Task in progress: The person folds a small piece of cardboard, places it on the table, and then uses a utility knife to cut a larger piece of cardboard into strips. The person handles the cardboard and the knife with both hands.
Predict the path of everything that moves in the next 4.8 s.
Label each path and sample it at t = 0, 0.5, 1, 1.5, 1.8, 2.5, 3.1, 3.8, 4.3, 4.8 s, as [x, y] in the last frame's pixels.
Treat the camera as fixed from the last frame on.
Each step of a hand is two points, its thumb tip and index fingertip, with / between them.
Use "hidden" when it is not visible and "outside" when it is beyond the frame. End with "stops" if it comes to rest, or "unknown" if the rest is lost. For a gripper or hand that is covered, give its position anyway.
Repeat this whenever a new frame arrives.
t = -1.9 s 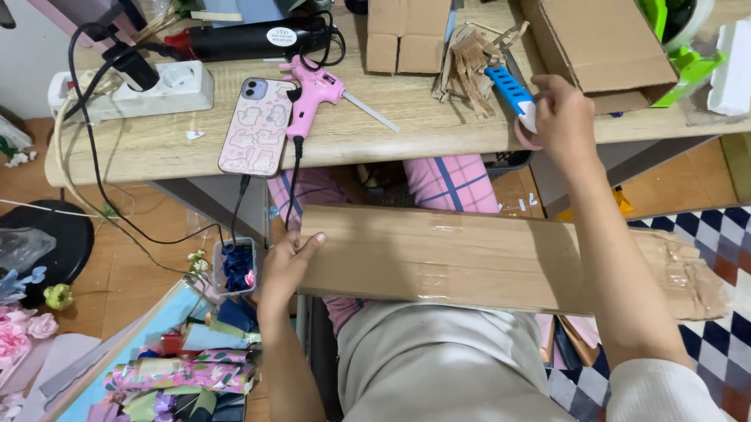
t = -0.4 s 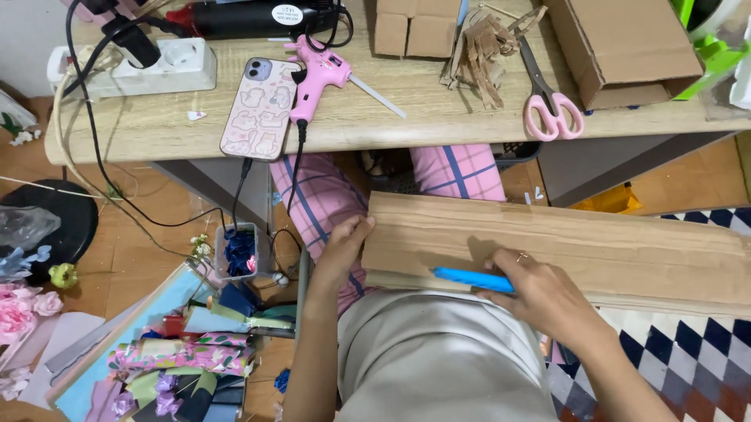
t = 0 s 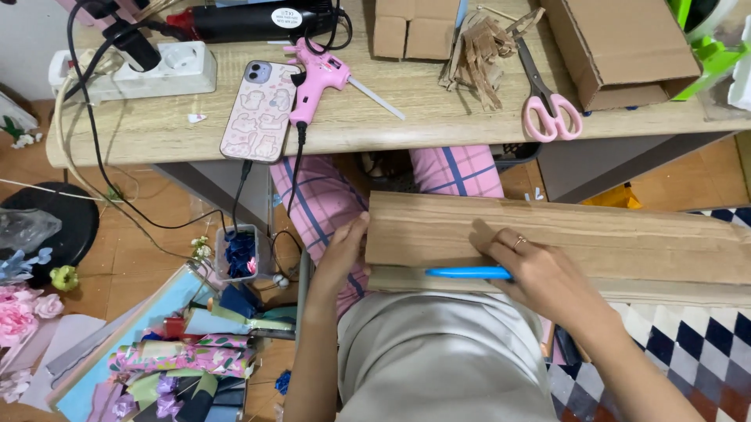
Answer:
long cardboard sheet: [569, 250] [558, 241] [554, 224] [582, 245] [581, 241] [576, 235] [576, 225] [569, 215] [543, 209] [537, 215]
blue utility knife: [481, 273] [523, 175] [513, 125] [549, 159] [544, 160] [565, 115] [524, 99] [496, 120] [495, 106] [491, 112]
left hand: [369, 214]/[384, 225] [375, 224]/[381, 230] [390, 213]/[378, 200] [396, 217]/[392, 216] [398, 222]/[376, 186] [401, 226]/[394, 189] [402, 235]/[385, 190] [402, 234]/[381, 196] [401, 211]/[358, 167] [397, 153]/[387, 144]
right hand: [492, 282]/[491, 258] [532, 184]/[527, 168] [510, 142]/[520, 130] [550, 170]/[532, 168] [554, 174]/[527, 164] [575, 140]/[532, 121] [519, 122]/[500, 110] [476, 154]/[502, 128] [475, 138]/[489, 134] [470, 145]/[483, 144]

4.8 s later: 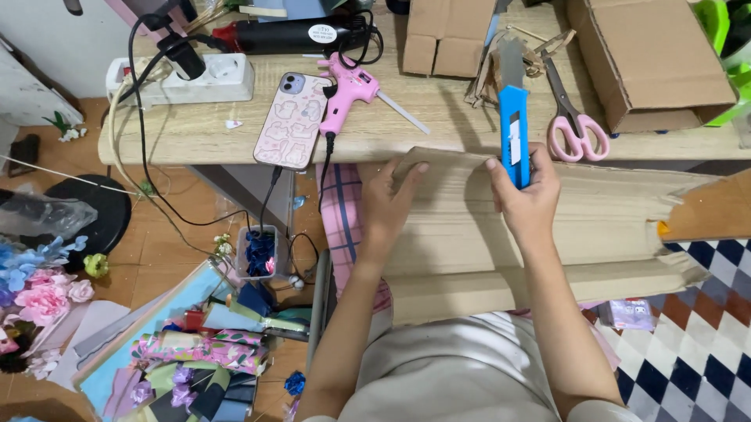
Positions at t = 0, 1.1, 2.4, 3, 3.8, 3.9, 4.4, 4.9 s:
long cardboard sheet: [557, 234] [587, 210] [590, 216] [589, 213] [592, 207] [593, 206] [592, 209] [594, 214]
blue utility knife: [515, 131] [450, 209] [458, 204] [462, 200] [463, 207] [464, 209] [467, 215] [471, 223]
left hand: [421, 167]/[410, 156] [402, 184]/[413, 189] [421, 149]/[418, 145] [418, 158]/[406, 149] [414, 159]/[409, 154] [413, 163]/[410, 158] [414, 162]/[415, 164] [413, 159]/[416, 164]
right hand: [492, 162]/[505, 161] [442, 225]/[453, 195] [449, 218]/[459, 189] [452, 204]/[461, 189] [450, 189]/[464, 190] [450, 188]/[463, 191] [456, 193]/[465, 197] [459, 198]/[468, 200]

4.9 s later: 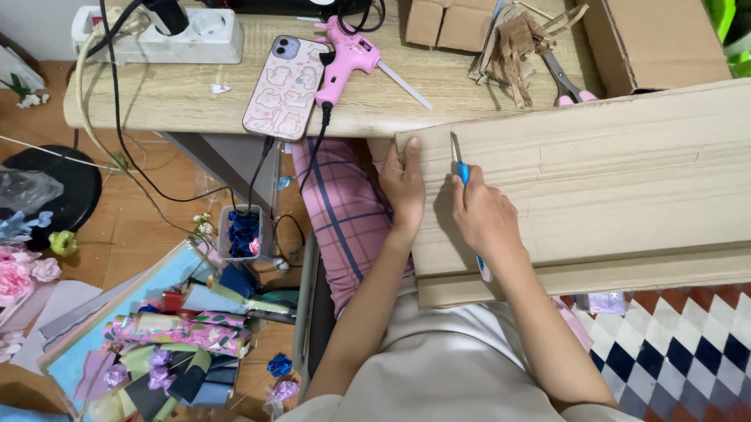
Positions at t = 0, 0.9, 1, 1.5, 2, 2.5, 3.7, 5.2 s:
blue utility knife: [468, 204] [468, 214] [468, 215] [473, 230] [476, 240] [480, 255] [497, 239] [465, 194]
right hand: [458, 178]/[465, 181] [458, 192]/[465, 194] [459, 192]/[465, 196] [463, 205]/[470, 205] [464, 216]/[473, 216] [467, 229]/[477, 228] [482, 209]/[485, 211] [454, 170]/[464, 176]

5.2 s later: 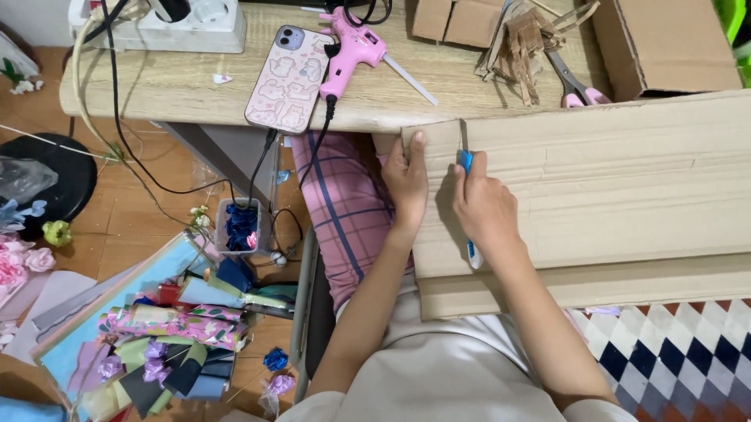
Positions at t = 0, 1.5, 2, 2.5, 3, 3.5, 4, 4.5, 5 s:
blue utility knife: [469, 192] [475, 195] [474, 201] [475, 209] [475, 215] [475, 223] [476, 239] [478, 249] [480, 258]
right hand: [460, 167]/[469, 174] [463, 168]/[473, 175] [464, 174]/[474, 183] [466, 182]/[473, 189] [466, 189]/[474, 197] [464, 198]/[472, 208] [466, 213]/[472, 224] [467, 222]/[474, 232] [472, 229]/[477, 238]

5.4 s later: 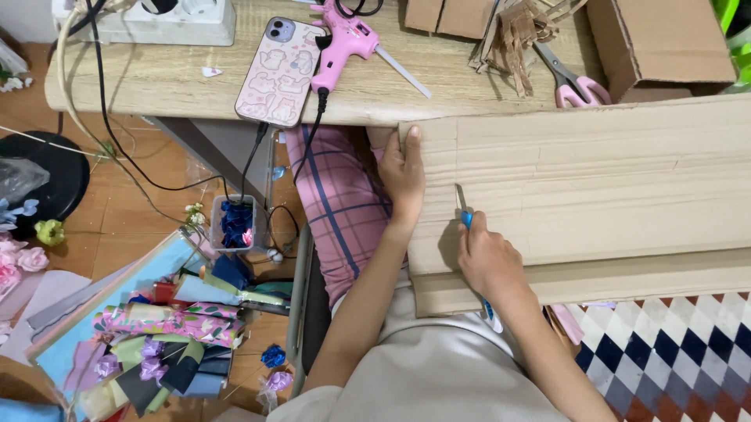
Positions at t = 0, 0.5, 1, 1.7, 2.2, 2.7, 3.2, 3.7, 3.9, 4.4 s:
blue utility knife: [475, 256] [488, 259] [480, 202] [469, 187] [467, 190] [468, 192] [468, 197] [468, 202] [468, 205] [468, 209]
right hand: [463, 226]/[470, 236] [467, 226]/[473, 240] [466, 175]/[472, 183] [457, 160]/[468, 168] [456, 161]/[464, 170] [458, 165]/[465, 171] [459, 171]/[465, 177] [457, 176]/[465, 182] [458, 179]/[464, 186] [458, 182]/[465, 189]

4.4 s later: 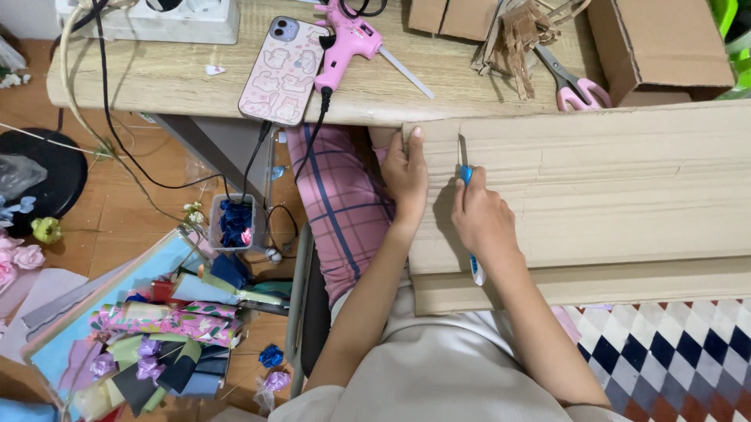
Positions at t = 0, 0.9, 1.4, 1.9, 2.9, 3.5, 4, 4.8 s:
long cardboard sheet: [595, 205] [594, 207] [595, 206] [594, 206] [594, 206] [594, 206] [590, 218] [589, 221]
blue utility knife: [471, 209] [471, 215] [472, 228] [475, 241] [479, 255] [493, 242] [488, 200] [469, 194]
left hand: [416, 132]/[414, 134] [416, 132]/[416, 137] [417, 131]/[417, 135] [416, 131]/[417, 136] [417, 131]/[417, 134] [414, 133]/[418, 140] [423, 130]/[429, 132] [414, 133]/[421, 130]
right hand: [461, 182]/[468, 189] [462, 191]/[468, 197] [461, 202]/[469, 210] [466, 213]/[469, 223] [468, 224]/[474, 236] [475, 217]/[480, 222] [478, 175]/[478, 188] [462, 169]/[470, 170]

